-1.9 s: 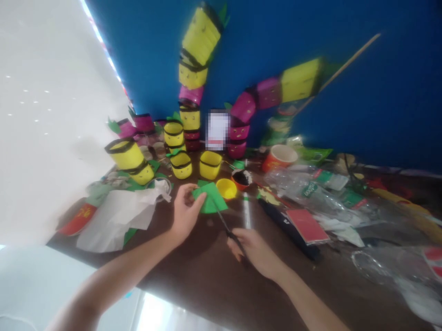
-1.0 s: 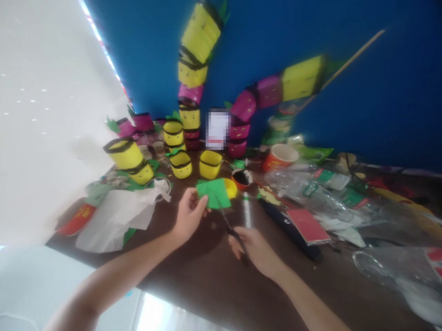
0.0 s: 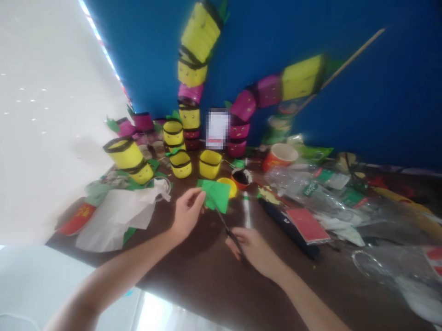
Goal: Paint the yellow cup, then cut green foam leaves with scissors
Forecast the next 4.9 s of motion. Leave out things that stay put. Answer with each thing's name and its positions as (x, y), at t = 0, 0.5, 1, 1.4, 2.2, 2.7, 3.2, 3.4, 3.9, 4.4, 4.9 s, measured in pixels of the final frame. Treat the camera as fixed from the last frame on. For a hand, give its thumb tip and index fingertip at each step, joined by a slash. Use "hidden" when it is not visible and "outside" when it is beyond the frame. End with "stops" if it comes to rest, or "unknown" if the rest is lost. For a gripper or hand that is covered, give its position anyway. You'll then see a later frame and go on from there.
green foam piece: (215, 196) (216, 197) (219, 198) (223, 203) (223, 203) (222, 201) (216, 202) stops
left hand: (204, 193)/(204, 192) (203, 193)/(206, 194) (207, 196)/(210, 197) (212, 200)/(212, 192) (212, 200)/(208, 193) (215, 202)/(210, 200) (220, 209)/(216, 210) (220, 209)/(218, 212) (218, 207)/(221, 220) stops
right hand: (222, 239)/(235, 249) (222, 239)/(236, 250) (224, 240)/(236, 250) (226, 238)/(235, 250) (228, 239)/(235, 250) (228, 235)/(235, 248) (229, 232)/(234, 245) (230, 233)/(235, 247) (227, 234)/(233, 244) stops

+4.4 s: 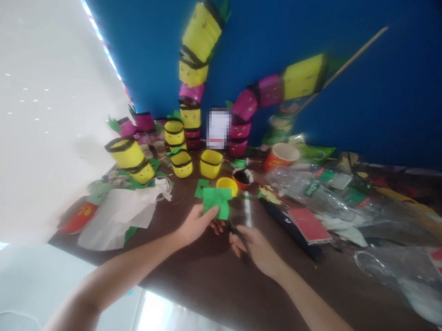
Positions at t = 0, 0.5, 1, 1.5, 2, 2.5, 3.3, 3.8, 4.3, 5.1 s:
green foam piece: (217, 202) (216, 202) (216, 203) (216, 202) (213, 200) (213, 203) (208, 200) (207, 194) (210, 194) (212, 196)
left hand: (221, 207)/(222, 220) (219, 206)/(222, 219) (219, 206)/(221, 218) (219, 206)/(221, 218) (213, 202)/(216, 209) (212, 201)/(215, 209) (210, 197)/(211, 206) (206, 194)/(205, 203) (208, 195)/(205, 200) (210, 196)/(208, 202)

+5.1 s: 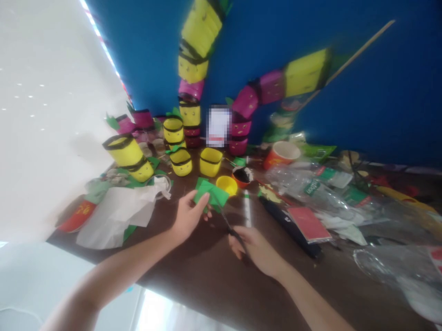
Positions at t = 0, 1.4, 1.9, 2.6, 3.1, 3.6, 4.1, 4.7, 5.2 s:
green foam piece: (211, 195) (210, 195) (209, 196) (210, 196) (213, 199) (222, 212) (221, 212) (224, 212) (226, 209)
left hand: (209, 195)/(207, 201) (206, 192)/(203, 198) (205, 191)/(202, 197) (206, 192)/(204, 198) (208, 193)/(206, 200) (219, 206)/(216, 215) (219, 208)/(218, 215) (217, 205)/(209, 215) (220, 208)/(214, 219)

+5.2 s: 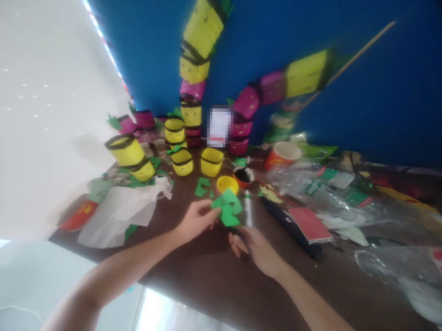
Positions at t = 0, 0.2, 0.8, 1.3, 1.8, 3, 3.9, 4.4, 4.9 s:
green foam piece: (227, 209) (227, 207) (226, 208) (226, 209) (224, 214) (210, 208) stops
left hand: (221, 208)/(215, 219) (223, 209)/(217, 219) (222, 208)/(216, 219) (220, 209)/(215, 221) (218, 209)/(212, 220) (212, 202)/(208, 211) stops
right hand: (231, 233)/(236, 242) (230, 233)/(235, 242) (229, 232)/(236, 244) (226, 234)/(237, 246) (227, 235)/(238, 247) (232, 234)/(237, 248) (229, 236)/(238, 249) (229, 237)/(242, 251) (228, 235)/(241, 247)

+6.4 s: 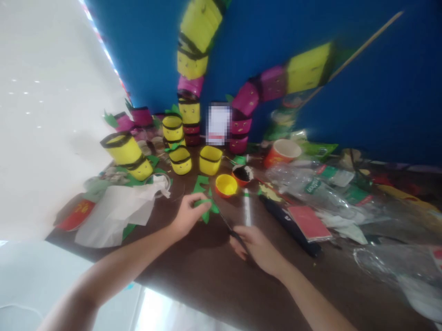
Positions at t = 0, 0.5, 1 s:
green foam piece: (208, 206) (207, 201) (207, 186)
left hand: (210, 203)/(206, 210) (204, 194)/(203, 200) (207, 190)/(202, 191)
right hand: (227, 239)/(241, 249) (228, 231)/(241, 244) (233, 227)/(238, 241)

